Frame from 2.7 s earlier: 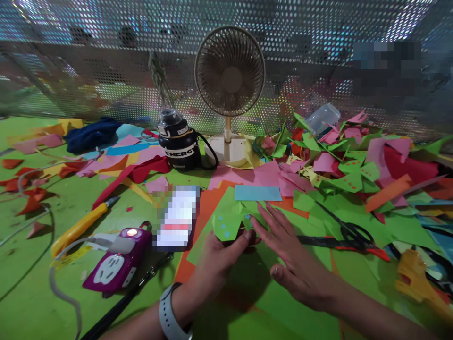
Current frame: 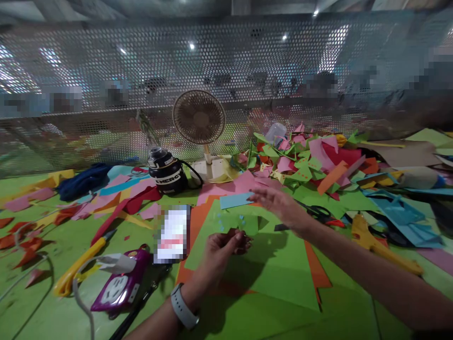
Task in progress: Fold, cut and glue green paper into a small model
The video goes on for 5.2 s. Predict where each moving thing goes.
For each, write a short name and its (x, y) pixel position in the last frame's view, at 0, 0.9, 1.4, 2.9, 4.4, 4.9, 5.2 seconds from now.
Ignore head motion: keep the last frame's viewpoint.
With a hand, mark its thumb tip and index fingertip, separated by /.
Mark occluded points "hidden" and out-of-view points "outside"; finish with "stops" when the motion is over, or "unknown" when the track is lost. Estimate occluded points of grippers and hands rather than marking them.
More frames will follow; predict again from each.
green paper model with blue dots: (232, 223) (223, 217) (222, 220) (224, 217) (230, 221) (200, 203) (198, 202)
yellow hot glue gun: (374, 242) (369, 240) (391, 214) (279, 230) (275, 246) (336, 235) (359, 241)
left hand: (247, 234)/(247, 239) (240, 230)/(236, 230) (240, 226)/(239, 230) (240, 225)/(243, 232) (237, 231)/(242, 232) (213, 211)/(210, 209) (212, 210)/(208, 208)
right hand: (256, 200)/(251, 197) (384, 258)/(375, 237) (373, 232)/(352, 225) (271, 246)/(270, 251) (274, 253)/(271, 251) (339, 245)/(336, 231) (365, 249)/(363, 238)

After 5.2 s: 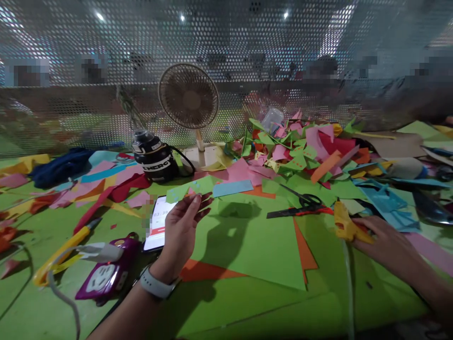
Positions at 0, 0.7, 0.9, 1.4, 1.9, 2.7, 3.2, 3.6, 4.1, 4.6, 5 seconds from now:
green paper model with blue dots: (188, 190) (193, 191) (189, 191) (184, 188) (194, 190) (198, 196) (200, 196) (200, 197) (203, 197) (213, 197) (210, 200)
left hand: (203, 197)/(200, 196) (207, 198)/(205, 198) (203, 196)/(202, 197) (194, 191)/(196, 194) (204, 194)/(206, 197) (215, 204)/(218, 205) (216, 205)/(219, 206) (217, 205)/(219, 206) (218, 206)/(220, 207) (221, 206)/(223, 210) (223, 210)/(223, 215)
right hand: (351, 234)/(350, 224) (354, 226)/(352, 215) (295, 200)/(284, 184) (225, 200)/(221, 190) (245, 165)/(226, 176) (230, 203)/(215, 193) unknown

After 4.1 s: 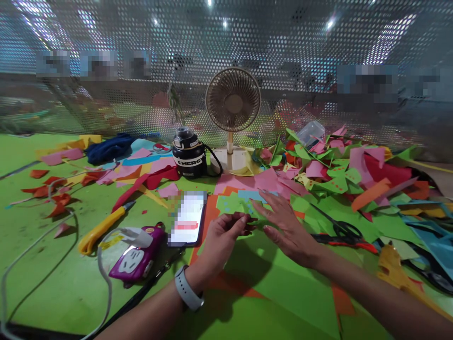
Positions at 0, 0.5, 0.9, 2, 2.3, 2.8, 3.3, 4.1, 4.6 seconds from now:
green paper model with blue dots: (234, 205) (244, 206) (241, 208) (268, 209) (304, 144) (296, 157) stops
light blue paper strip: (253, 195) (253, 195) (253, 195) (253, 195) (253, 195) (255, 198) (255, 194) (286, 254) (269, 246)
left hand: (252, 218)/(250, 218) (255, 219)/(252, 223) (257, 224)/(252, 227) (238, 204)/(238, 216) (253, 217)/(250, 218) (251, 226)/(255, 209) (245, 224)/(253, 221) (265, 261)/(272, 257) (257, 256)/(260, 258)
right hand: (261, 230)/(248, 203) (262, 218)/(256, 199) (258, 221)/(253, 202) (289, 211)/(280, 205) (320, 148)/(312, 151) (265, 206)/(260, 200) (262, 201)/(260, 194) (277, 239)/(273, 235) (278, 258)/(274, 259)

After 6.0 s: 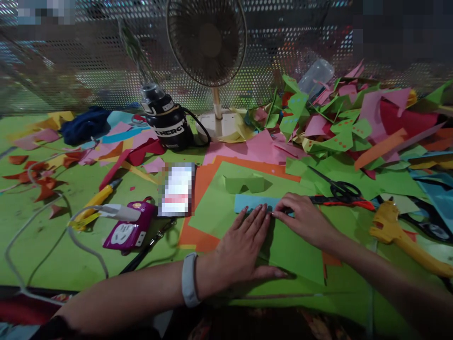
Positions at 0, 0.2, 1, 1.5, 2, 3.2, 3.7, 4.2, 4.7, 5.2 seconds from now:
light blue paper strip: (256, 203) (256, 202) (257, 203) (260, 205) (260, 205) (260, 205) (259, 206) (265, 206) (272, 208) (264, 209)
red and black scissors: (338, 202) (338, 202) (338, 202) (338, 202) (338, 202) (338, 202) (338, 202) (338, 202) (338, 202) (326, 202)
right hand: (273, 211)/(276, 215) (271, 210)/(276, 215) (273, 213)/(277, 215) (274, 226)/(276, 202) (263, 250)/(269, 213) (278, 252)/(279, 213) (277, 218)/(289, 226) (267, 221)/(287, 226) (283, 223)/(304, 226) (285, 223)/(306, 225)

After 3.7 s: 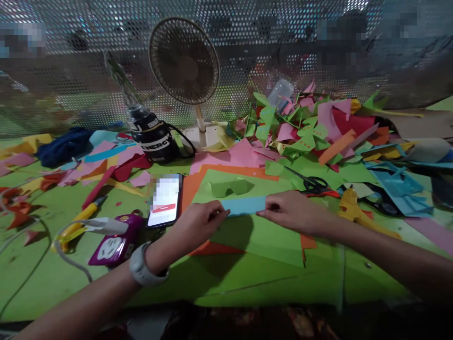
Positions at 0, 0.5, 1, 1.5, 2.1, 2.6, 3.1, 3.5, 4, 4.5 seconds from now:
light blue paper strip: (243, 205) (250, 205) (255, 205) (248, 206) (229, 202) stops
red and black scissors: (319, 194) (319, 194) (319, 194) (305, 194) (290, 195) (291, 191) (290, 193) (281, 199) (284, 189) (322, 163)
left hand: (228, 213)/(224, 220) (248, 216)/(233, 225) (255, 215)/(236, 226) (234, 221)/(208, 233) (242, 222)/(239, 205) (241, 250)/(241, 208) (246, 251)/(242, 206) stops
right hand: (259, 213)/(271, 219) (252, 218)/(270, 220) (265, 217)/(285, 218) (268, 218)/(286, 217) (297, 196)/(292, 189) (294, 191)/(291, 187) (290, 196)/(293, 193) (283, 203)/(282, 196) (287, 198)/(278, 184) (322, 163)/(318, 150)

